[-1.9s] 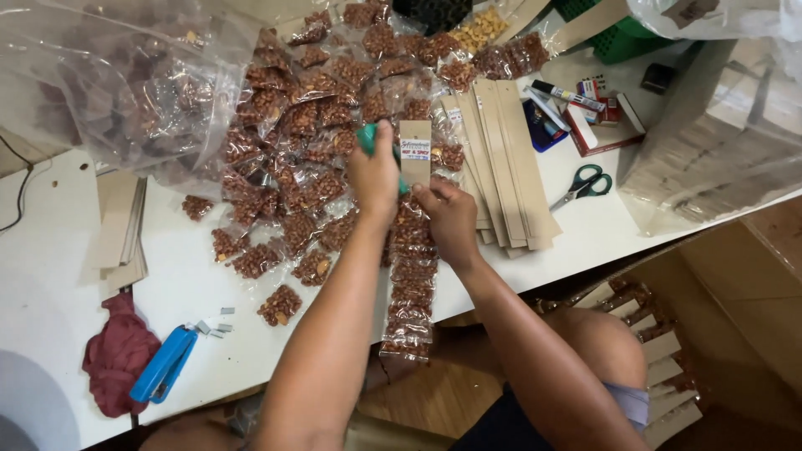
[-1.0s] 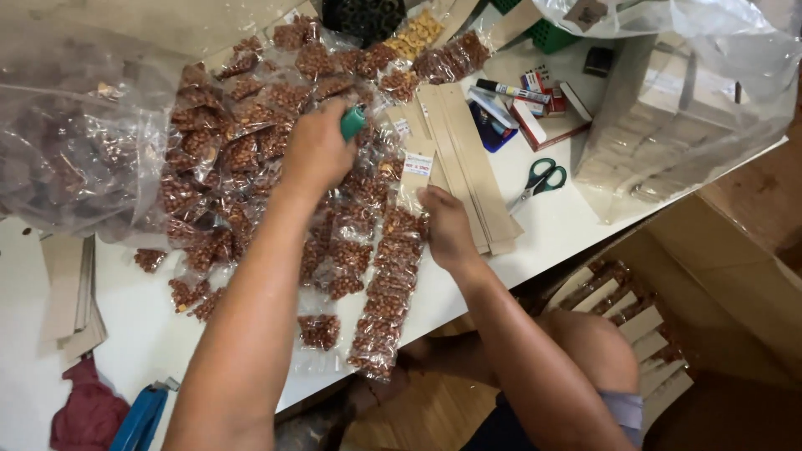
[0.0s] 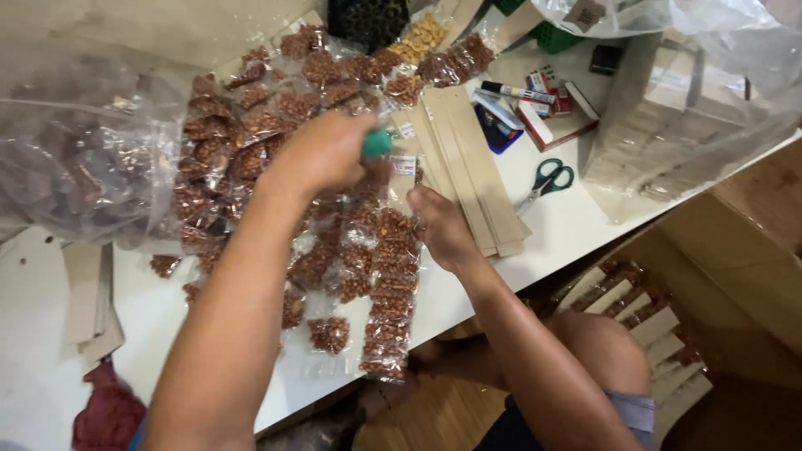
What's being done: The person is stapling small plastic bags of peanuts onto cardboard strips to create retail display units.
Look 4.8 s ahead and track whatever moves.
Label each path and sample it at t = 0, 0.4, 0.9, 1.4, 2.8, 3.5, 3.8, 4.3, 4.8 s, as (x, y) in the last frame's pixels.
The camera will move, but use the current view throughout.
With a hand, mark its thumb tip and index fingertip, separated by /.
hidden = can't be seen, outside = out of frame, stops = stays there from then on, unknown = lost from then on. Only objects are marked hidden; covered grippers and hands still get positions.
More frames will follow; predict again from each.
green stapler: (376, 144) (356, 171) (346, 150) (333, 186) (308, 379) (376, 409) (308, 355) (359, 399) (330, 300)
cardboard strip filled with peanut bags: (393, 263) (399, 265) (395, 267) (395, 275) outside (677, 448) (678, 442) (678, 432) (678, 432)
labeled cardboard strip: (484, 169) (484, 169) (484, 169) (484, 169) (484, 169) (484, 175) (471, 165) (405, 225) (382, 215)
small bag of peanuts: (328, 335) (328, 335) (328, 335) (328, 335) (328, 335) (328, 335) (328, 335) (380, 376) (372, 337)
left hand: (354, 174)/(372, 145) (396, 191)/(373, 179) (363, 136)/(370, 150) (363, 160)/(358, 172) (324, 378)/(325, 384) (390, 415)/(383, 394) (322, 363)/(306, 341) (357, 404)/(358, 381) (354, 321)/(339, 294)
right hand: (409, 190)/(402, 187) (404, 191)/(402, 193) (406, 191)/(400, 199) (398, 209)/(398, 210) outside/(644, 444) (506, 224)/(525, 226) (512, 208)/(515, 201) (414, 269)/(420, 265) (360, 328)/(360, 307)

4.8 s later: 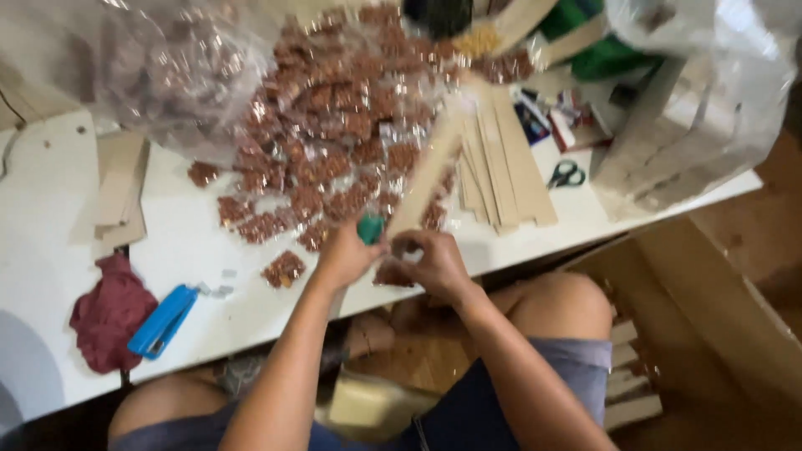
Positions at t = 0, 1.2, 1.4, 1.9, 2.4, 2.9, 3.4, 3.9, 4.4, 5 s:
green stapler: (370, 228) (331, 218) (331, 198) (267, 247) (364, 299) (316, 236) (374, 183) (397, 205) (386, 172) (365, 190)
labeled cardboard strip: (432, 163) (383, 129) (369, 131) (374, 164) (370, 171) (356, 150) (404, 141) (445, 159) (413, 141) (409, 176)
small bag of peanuts: (395, 272) (379, 251) (378, 256) (377, 266) hidden hidden hidden hidden hidden (409, 275)
small bag of peanuts: (283, 268) (283, 268) (283, 268) (288, 269) (373, 262) (373, 267) (404, 258) hidden hidden hidden
small bag of peanuts: hidden hidden hidden (343, 208) (343, 208) (343, 208) (384, 224) (423, 237) (416, 251) hidden
small bag of peanuts: hidden hidden hidden hidden hidden hidden hidden (351, 204) (351, 204) (383, 208)
left hand: (389, 249)/(376, 225) (361, 215)/(351, 221) (342, 175)/(355, 191) (283, 265)/(266, 245) (364, 278)/(368, 281) (340, 230)/(334, 231) (390, 192)/(377, 184) (414, 227)/(404, 214) (403, 158)/(413, 173) (376, 219)/(373, 192)
right hand: (391, 257)/(393, 241) (380, 228)/(387, 206) (377, 233)/(385, 212) (377, 239)/(374, 228) (379, 236)/(376, 249) (362, 238)/(366, 242) (405, 231)/(407, 226) (442, 207)/(432, 214) (417, 220)/(416, 222) (437, 192)/(411, 208)

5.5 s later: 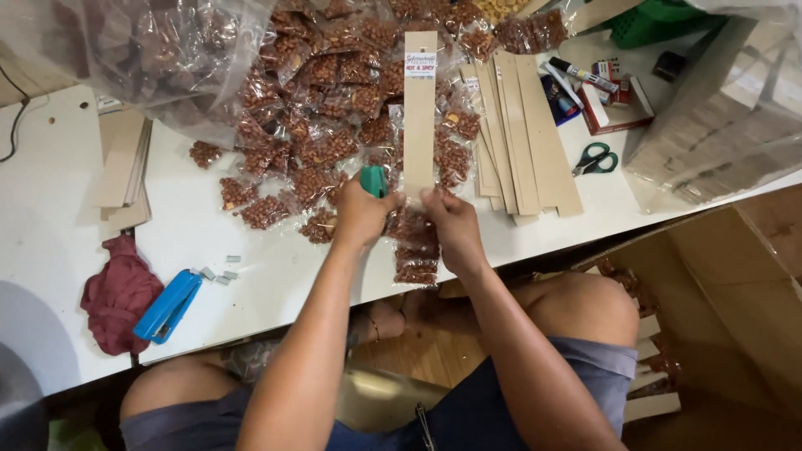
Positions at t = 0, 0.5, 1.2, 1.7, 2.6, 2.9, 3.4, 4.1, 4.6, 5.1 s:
green stapler: (372, 182) (377, 156) (291, 213) (389, 250) (346, 168) (303, 186) (353, 168) (344, 166) (400, 306) (373, 204)
labeled cardboard strip: (419, 150) (408, 143) (401, 184) (406, 184) (392, 182) (390, 195) (395, 193) (383, 194) (424, 167) (427, 178)
small bag of peanuts: (415, 271) (416, 271) (398, 295) (396, 296) (398, 302) (398, 305) (408, 298) hidden hidden hidden
small bag of peanuts: (410, 225) (414, 233) (400, 239) hidden hidden hidden hidden hidden hidden hidden
small bag of peanuts: (320, 225) (320, 225) (325, 226) (406, 228) (390, 233) (391, 233) hidden hidden hidden hidden
left hand: (405, 206)/(389, 192) (391, 140)/(400, 153) (311, 231)/(287, 220) (397, 238)/(395, 226) (364, 173)/(358, 171) (306, 207)/(302, 185) (393, 202)/(367, 177) (359, 145)/(376, 158) (381, 308)/(399, 288) (389, 228)/(374, 210)
right hand: (415, 196)/(414, 203) (410, 203)/(411, 206) (404, 199)/(402, 202) (415, 195)/(405, 205) (400, 208)/(395, 207) (395, 203)/(392, 201) (392, 211)/(395, 213) (389, 212)/(389, 210) (430, 172)/(434, 162) (430, 173)/(431, 169)

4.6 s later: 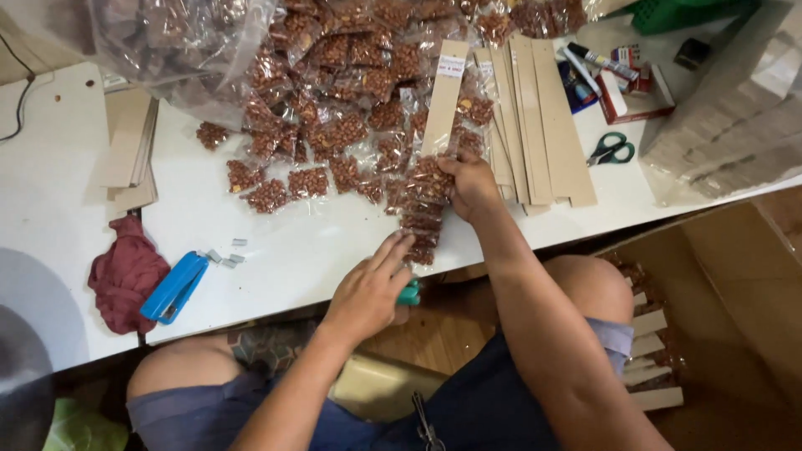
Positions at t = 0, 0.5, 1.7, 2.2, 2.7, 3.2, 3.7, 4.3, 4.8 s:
green stapler: (407, 293) (382, 190) (375, 113) (318, 114) (387, 163) (392, 111) (359, 153) (392, 111) (393, 97)
labeled cardboard strip: (435, 153) (437, 164) (412, 184) (418, 189) (424, 192) (421, 195) (418, 203) (420, 198) (424, 203)
left hand: (388, 294)/(407, 275) (397, 214)/(382, 195) (399, 95)/(410, 113) (342, 140)/(324, 133) (411, 190)/(399, 177) (406, 90)/(417, 114) (355, 166)/(348, 151) (411, 151)/(401, 127) (408, 84)/(413, 104)
right hand: (441, 158)/(445, 148) (440, 160)/(442, 155) (415, 170)/(416, 164) (435, 151)/(430, 154) (430, 152)/(424, 161) (430, 162)/(425, 168) (434, 171)/(431, 165) (465, 132)/(431, 155) (432, 155)/(432, 163)

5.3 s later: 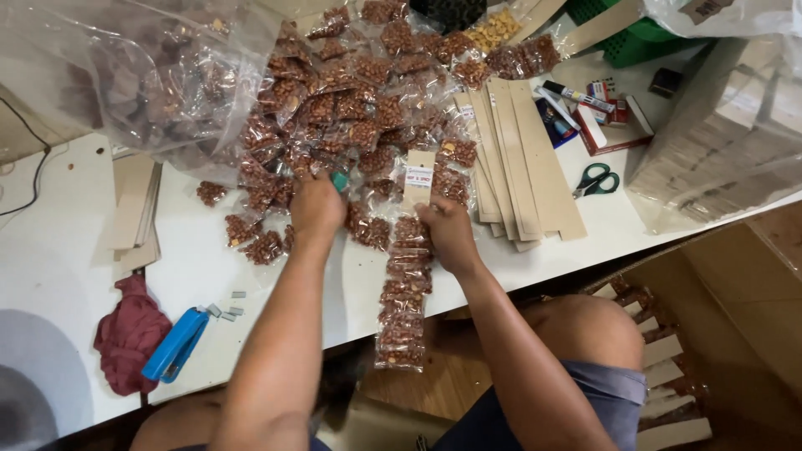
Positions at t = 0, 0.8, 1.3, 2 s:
green stapler: (338, 182) (381, 187) (385, 146) (296, 323)
labeled cardboard strip: (410, 256) (413, 256) (409, 260) (783, 233)
left hand: (346, 194)/(327, 179) (412, 205)/(395, 192) (406, 137)/(412, 151) (306, 300)/(317, 309)
right hand: (410, 208)/(409, 202) (426, 200)/(420, 205) (422, 197)/(417, 195) outside

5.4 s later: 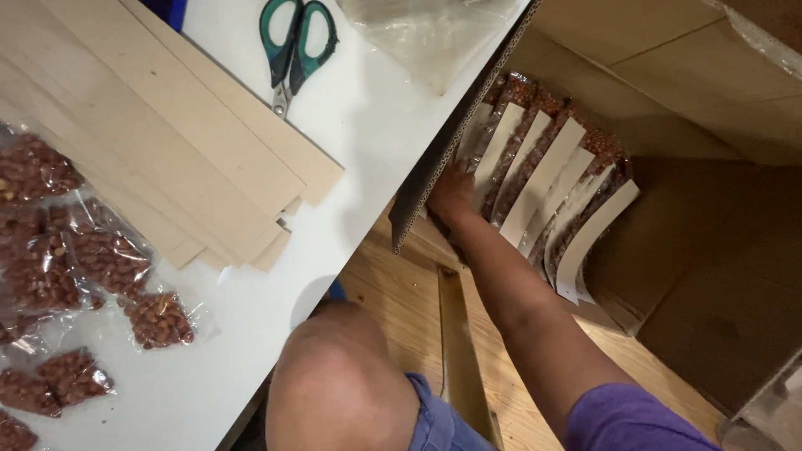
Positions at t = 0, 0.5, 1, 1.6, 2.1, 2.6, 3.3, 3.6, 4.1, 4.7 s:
green stapler: hidden outside (122, 312) (61, 436) (38, 429) outside outside outside outside outside
labeled cardboard strip: (238, 106) (238, 106) (177, 46) (12, 207) outside outside outside outside outside outside
small bag of peanuts: (2, 434) (2, 434) (2, 434) (2, 434) (2, 434) (2, 434) outside (52, 427) (139, 415) (143, 432)
small bag of peanuts: hidden outside hidden hidden (121, 424) outside outside outside hidden hidden
right hand: (432, 175)/(443, 166) (456, 180)/(451, 182) (265, 204)/(284, 162) (0, 371)/(106, 328) (62, 426)/(66, 415) outside outside/(56, 437) outside/(49, 429) outside/(72, 444) outside

